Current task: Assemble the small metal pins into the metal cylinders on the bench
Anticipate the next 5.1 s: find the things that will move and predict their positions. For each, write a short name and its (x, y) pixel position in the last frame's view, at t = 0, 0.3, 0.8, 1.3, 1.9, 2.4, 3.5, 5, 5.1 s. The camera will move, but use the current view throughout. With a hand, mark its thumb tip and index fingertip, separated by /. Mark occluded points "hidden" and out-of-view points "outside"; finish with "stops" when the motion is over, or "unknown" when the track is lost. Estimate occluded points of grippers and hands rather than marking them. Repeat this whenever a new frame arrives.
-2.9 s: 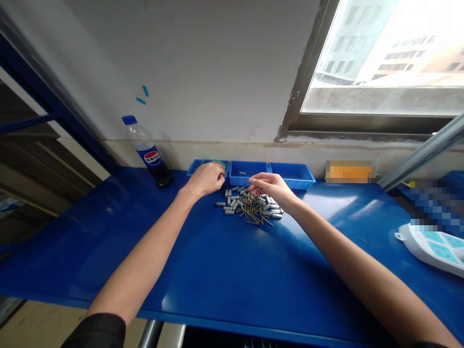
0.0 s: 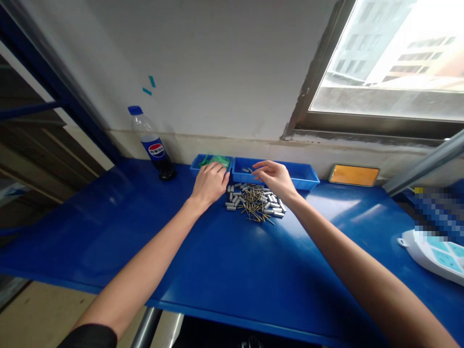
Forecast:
left hand: (228, 174)/(229, 171) (218, 171)/(220, 167) (201, 165)/(198, 153) (207, 169)/(210, 162) (234, 192)/(238, 188) (228, 193)/(232, 185) (231, 188)/(236, 187) (240, 214)/(236, 202) (237, 213)/(234, 203)
right hand: (257, 173)/(252, 168) (231, 167)/(224, 163) (212, 169)/(210, 164) (219, 165)/(213, 162) (262, 181)/(258, 174) (273, 187)/(268, 182) (258, 184)/(259, 166) (257, 184)/(257, 171) (257, 185)/(255, 178)

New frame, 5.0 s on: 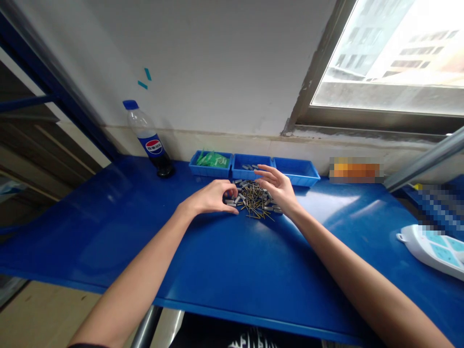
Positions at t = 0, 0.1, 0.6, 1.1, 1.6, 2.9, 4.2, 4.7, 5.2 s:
small silver metal cylinder: hidden hidden (231, 192) (235, 183) (245, 189) hidden hidden hidden hidden
small silver metal cylinder: hidden hidden hidden hidden hidden hidden hidden (236, 188) (247, 184)
left hand: (240, 212)/(236, 200) (237, 211)/(234, 201) (232, 197)/(236, 190) (238, 185)/(236, 175) (250, 194)/(245, 180) (244, 182)/(238, 181) (238, 192)/(241, 192) (234, 190)/(241, 185) (247, 187)/(243, 180)
right hand: (258, 181)/(257, 168) (258, 182)/(255, 175) (258, 182)/(255, 180) (255, 184)/(253, 181) (248, 192)/(245, 189) (254, 181)/(250, 180) (259, 179)/(256, 176) (258, 180)/(256, 178) (252, 185)/(249, 182)

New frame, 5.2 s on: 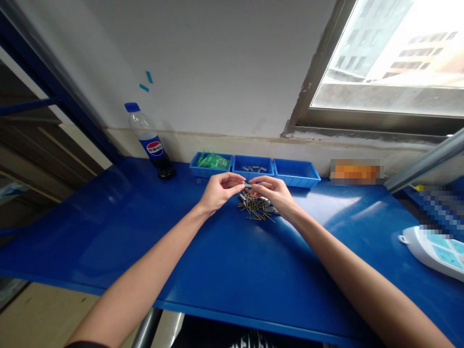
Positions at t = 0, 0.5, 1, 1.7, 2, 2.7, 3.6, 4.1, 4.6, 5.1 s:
small silver metal cylinder: (247, 186) (254, 178) hidden hidden hidden hidden hidden hidden hidden hidden
small silver metal cylinder: hidden hidden hidden (231, 186) (243, 184) hidden hidden hidden hidden hidden
small silver metal cylinder: hidden hidden hidden hidden hidden hidden (239, 182) (247, 189) hidden hidden
left hand: (248, 188)/(244, 181) (245, 195)/(245, 188) (232, 191)/(238, 188) (228, 186)/(235, 184) (244, 181)/(240, 176) (236, 190)/(242, 187) (237, 183)/(241, 177) (247, 186)/(242, 171) (236, 193)/(241, 191) (236, 184)/(241, 181)
right hand: (253, 186)/(249, 184) (256, 183)/(255, 176) (261, 181)/(258, 176) (260, 183)/(256, 182) (251, 189)/(249, 185) (259, 180)/(259, 169) (257, 182)/(255, 179) (251, 190)/(249, 187) (256, 184)/(256, 167) (254, 185)/(252, 178)

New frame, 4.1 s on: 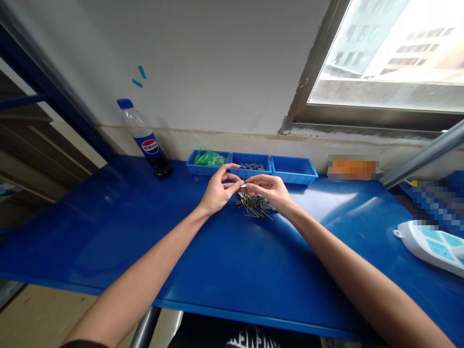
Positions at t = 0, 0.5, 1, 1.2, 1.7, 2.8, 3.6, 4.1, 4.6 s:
small silver metal cylinder: hidden hidden (234, 180) (237, 180) (243, 185) hidden hidden hidden hidden
left hand: (244, 183)/(239, 168) (234, 190)/(239, 188) (233, 181)/(238, 178) (238, 177)/(238, 171) (243, 180)/(240, 168) (232, 187)/(239, 182) (245, 184)/(241, 175) (235, 188)/(240, 187) (226, 184)/(233, 180)
right hand: (248, 187)/(246, 183) (253, 181)/(253, 164) (251, 182)/(250, 175) (250, 183)/(249, 176) (245, 188)/(244, 184) (258, 180)/(253, 177) (248, 186)/(246, 182) (256, 180)/(255, 167) (256, 180)/(254, 173)

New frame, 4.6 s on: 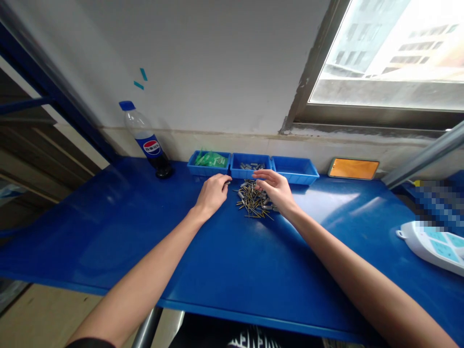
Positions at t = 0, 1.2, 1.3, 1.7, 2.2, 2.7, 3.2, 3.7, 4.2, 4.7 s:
left hand: (226, 184)/(234, 181) (248, 183)/(243, 181) (246, 182)/(243, 181) (235, 191)/(241, 187) (236, 187)/(242, 182) (246, 184)/(241, 177) (240, 190)/(244, 189) (244, 185)/(248, 183) (262, 186)/(264, 181) (236, 199)/(239, 196)
right hand: (257, 181)/(255, 174) (247, 188)/(246, 186) (248, 185)/(248, 183) (259, 177)/(260, 165) (259, 179)/(256, 172) (251, 185)/(249, 184) (279, 172)/(282, 162) (273, 183)/(272, 179) (268, 188)/(266, 185) (278, 180)/(280, 171)

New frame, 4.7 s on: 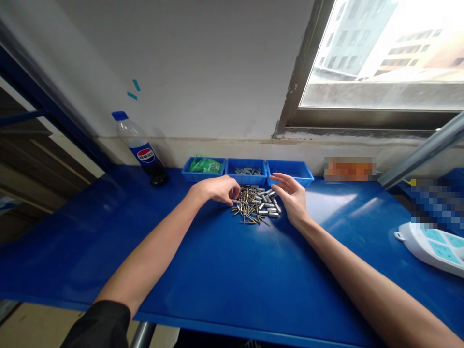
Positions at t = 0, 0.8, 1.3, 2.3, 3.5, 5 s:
left hand: (231, 205)/(234, 202) (255, 195)/(254, 191) (241, 171)/(244, 167) (246, 184)/(247, 180) (235, 193)/(239, 192) (241, 192)/(244, 190)
right hand: (272, 185)/(274, 175) (259, 196)/(257, 192) (273, 184)/(269, 185) (266, 188)/(264, 184) (265, 187)/(263, 188) (268, 187)/(267, 184)

